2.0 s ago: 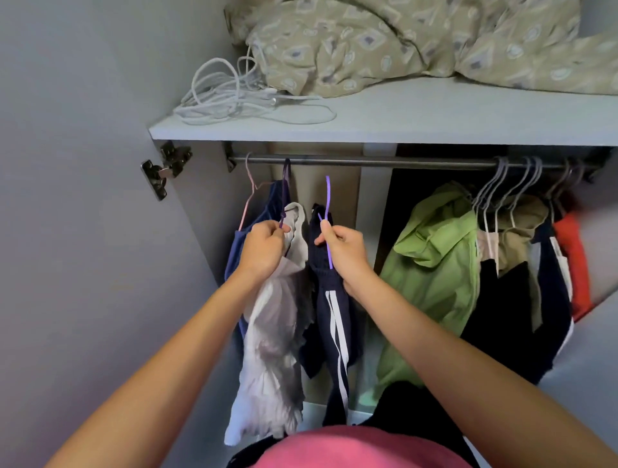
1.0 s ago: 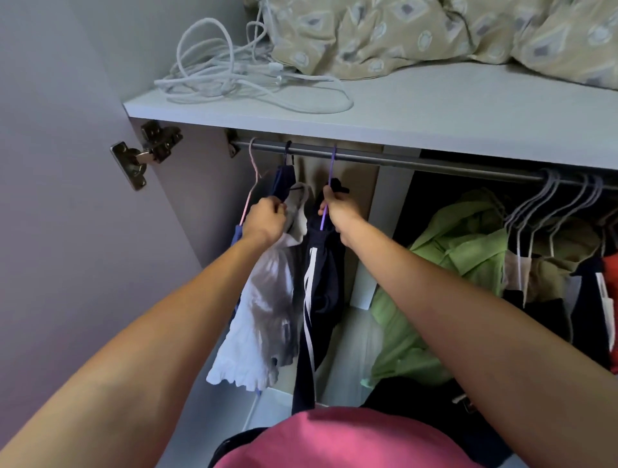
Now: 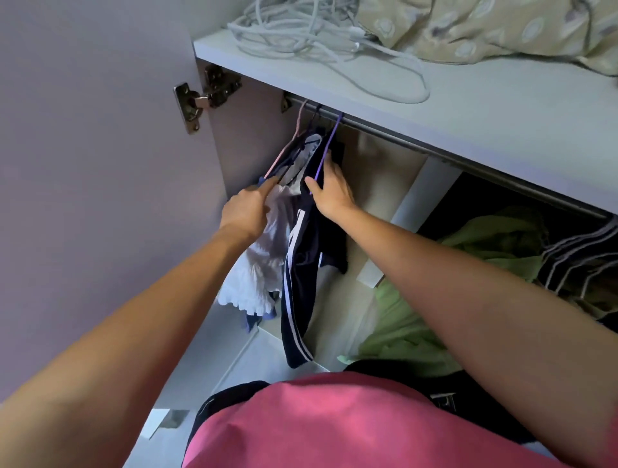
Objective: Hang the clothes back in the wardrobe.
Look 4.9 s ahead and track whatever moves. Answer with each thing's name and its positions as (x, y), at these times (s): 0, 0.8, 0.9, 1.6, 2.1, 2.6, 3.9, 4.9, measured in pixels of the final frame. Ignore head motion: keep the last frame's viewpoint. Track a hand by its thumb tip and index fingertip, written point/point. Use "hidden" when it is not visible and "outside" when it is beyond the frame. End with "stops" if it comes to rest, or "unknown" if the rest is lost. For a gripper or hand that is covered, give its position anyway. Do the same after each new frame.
white ruffled garment on dark hanger: (261, 246) (284, 250) stops
navy striped track pants on purple hanger: (307, 253) (317, 211) stops
left hand: (262, 207)/(276, 176) (206, 299)/(197, 269) (178, 331)/(163, 300) unknown
right hand: (308, 176)/(330, 150) (250, 270)/(248, 239) (225, 295)/(220, 263) outside unknown

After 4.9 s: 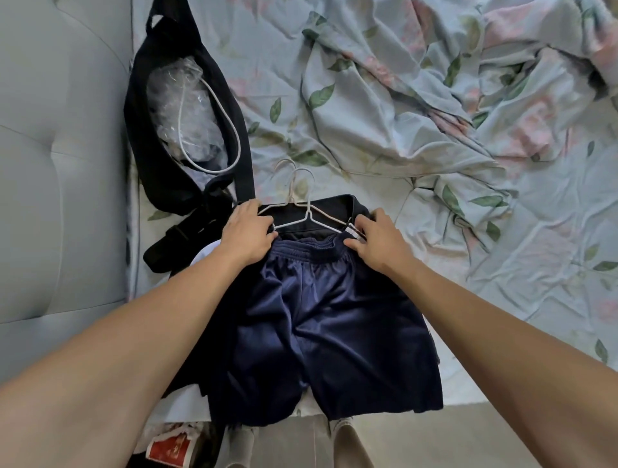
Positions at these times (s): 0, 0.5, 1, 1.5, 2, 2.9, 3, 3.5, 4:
navy satin shorts on white hanger: (323, 323) (323, 334) (334, 437) hidden hidden hidden hidden hidden hidden
black shorts on pink hanger: (326, 210) (330, 230) (427, 347) hidden hidden hidden hidden hidden hidden
left hand: (277, 231)/(266, 230) (278, 237)/(263, 237) (305, 338)/(279, 337) unknown
right hand: (346, 242)/(360, 236) (342, 256)/(354, 220) (428, 422)/(472, 362) unknown

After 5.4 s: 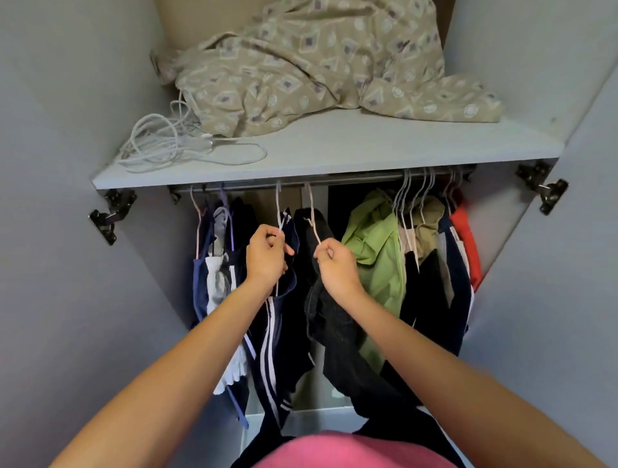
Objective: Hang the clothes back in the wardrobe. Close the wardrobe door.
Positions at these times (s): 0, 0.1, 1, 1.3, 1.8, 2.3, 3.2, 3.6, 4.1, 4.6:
navy satin shorts on white hanger: (280, 323) (282, 320) (275, 295) (268, 297) (269, 293) (266, 260) stops
black shorts on pink hanger: (338, 328) (339, 321) (327, 293) (318, 291) (300, 293) (316, 278) stops
white wardrobe door with black edge handle: (560, 280) (560, 280) (560, 280) (560, 280) (560, 280) (560, 280) outside (548, 284) outside (446, 193)
left hand: (277, 235)/(281, 240) (277, 230)/(280, 235) (269, 218)/(270, 222) (255, 224)/(256, 231) (258, 253)/(253, 241) (282, 284)/(286, 267) unknown
right hand: (322, 253)/(315, 259) (320, 243)/(313, 251) (315, 230)/(311, 238) (305, 236)/(298, 239) (299, 251)/(301, 239) (351, 298)/(350, 277) outside outside outside (414, 314)/(412, 329)

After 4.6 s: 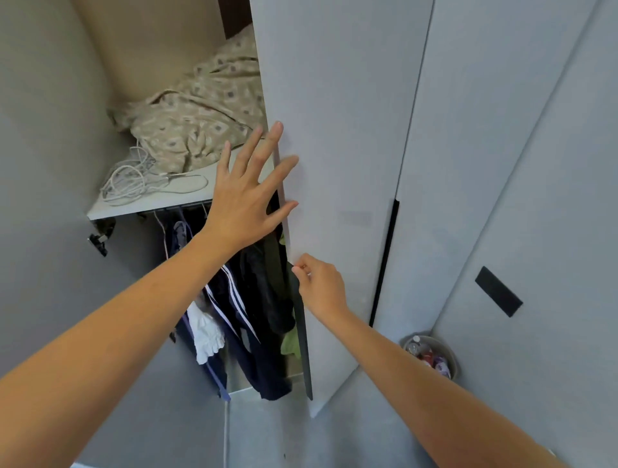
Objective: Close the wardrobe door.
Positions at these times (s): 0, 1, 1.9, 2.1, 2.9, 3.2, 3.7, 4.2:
navy striped track pants on purple hanger: (224, 318) (224, 318) (224, 318) (224, 318) (250, 344) (251, 340) (246, 337) (237, 327)
white wardrobe door with black edge handle: (338, 193) (322, 186) (346, 333) stops
left hand: (294, 196)/(288, 156) (251, 162)/(249, 124) (210, 359)/(198, 340) (221, 382)/(210, 368) (256, 386)/(243, 383) (263, 383)/(249, 374) (254, 371)/(254, 374) (245, 355)/(247, 353)
right hand: (297, 266)/(298, 274) (264, 217)/(268, 229) (262, 342)/(261, 330) (267, 356)/(268, 346) (266, 381)/(274, 369) (262, 378)/(269, 374) (260, 360)/(262, 365) (255, 345)/(254, 345)

